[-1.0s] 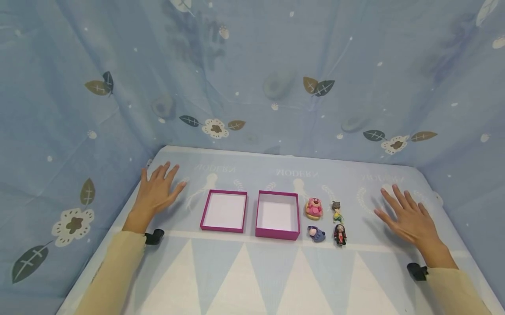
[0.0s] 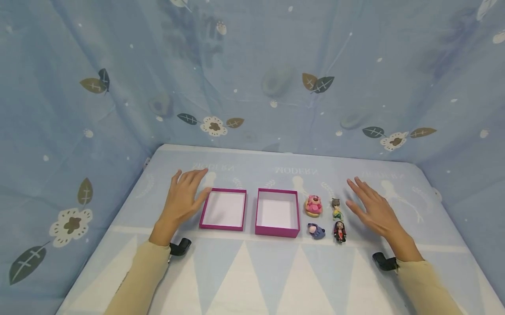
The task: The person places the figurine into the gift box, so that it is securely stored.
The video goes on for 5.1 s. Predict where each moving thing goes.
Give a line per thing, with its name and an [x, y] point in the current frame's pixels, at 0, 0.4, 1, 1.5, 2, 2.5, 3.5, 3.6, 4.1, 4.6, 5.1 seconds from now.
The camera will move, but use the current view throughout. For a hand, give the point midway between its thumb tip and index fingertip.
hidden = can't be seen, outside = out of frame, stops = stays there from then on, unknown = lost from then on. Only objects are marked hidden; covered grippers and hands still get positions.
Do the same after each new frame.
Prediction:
left hand: [207, 180] [234, 184] [257, 197] [262, 206] stops
right hand: [346, 192] [331, 191] [318, 197] [311, 202] [308, 204] [311, 205] [312, 207] [313, 207] [313, 208] [314, 205] [314, 202]

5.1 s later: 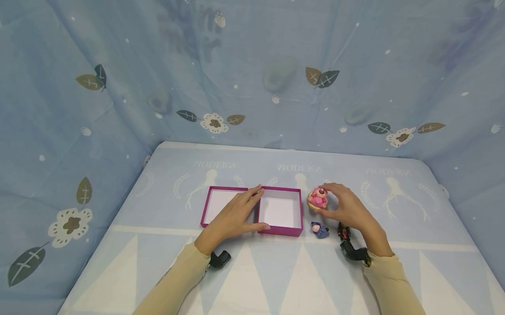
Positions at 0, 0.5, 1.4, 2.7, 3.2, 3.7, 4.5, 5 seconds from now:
pink bear figurine: [318, 199] [310, 199] [294, 205] [281, 205] [276, 204] [271, 205] stops
right hand: [317, 201] [308, 201] [292, 208] [278, 207] [274, 207] [270, 207] stops

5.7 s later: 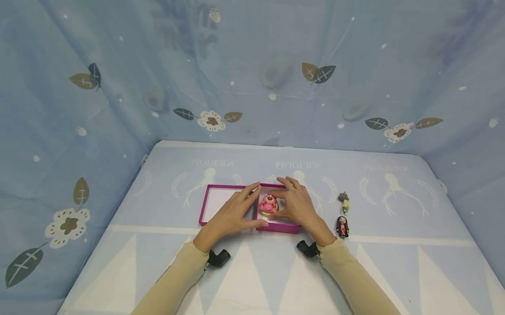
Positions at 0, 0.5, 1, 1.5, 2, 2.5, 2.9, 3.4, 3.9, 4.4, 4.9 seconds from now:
right hand: [266, 206] [266, 206] [266, 205] [266, 205] [266, 205] [281, 199] [302, 207] [310, 228] [312, 228] [313, 224] [314, 221]

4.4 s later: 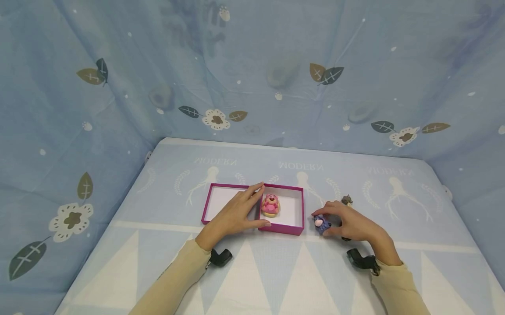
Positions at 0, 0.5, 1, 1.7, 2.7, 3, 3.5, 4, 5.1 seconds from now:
blue donkey figurine: [322, 224] [322, 222] [322, 222] [322, 219] [312, 208] [297, 207] [283, 208] [274, 210] [272, 214]
right hand: [316, 226] [317, 223] [317, 223] [316, 221] [305, 211] [291, 209] [278, 210] [268, 213] [267, 216]

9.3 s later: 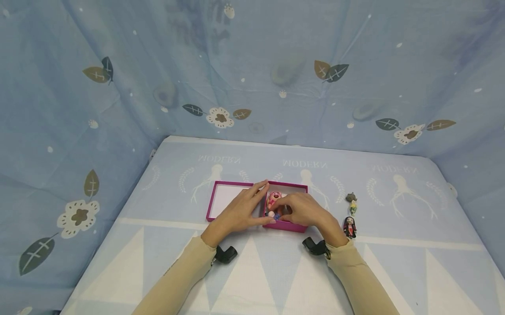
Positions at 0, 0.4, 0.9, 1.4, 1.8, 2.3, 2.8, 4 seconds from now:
right hand: [273, 217] [273, 217] [273, 218] [274, 218] [274, 217] [274, 217] [276, 214] [352, 195]

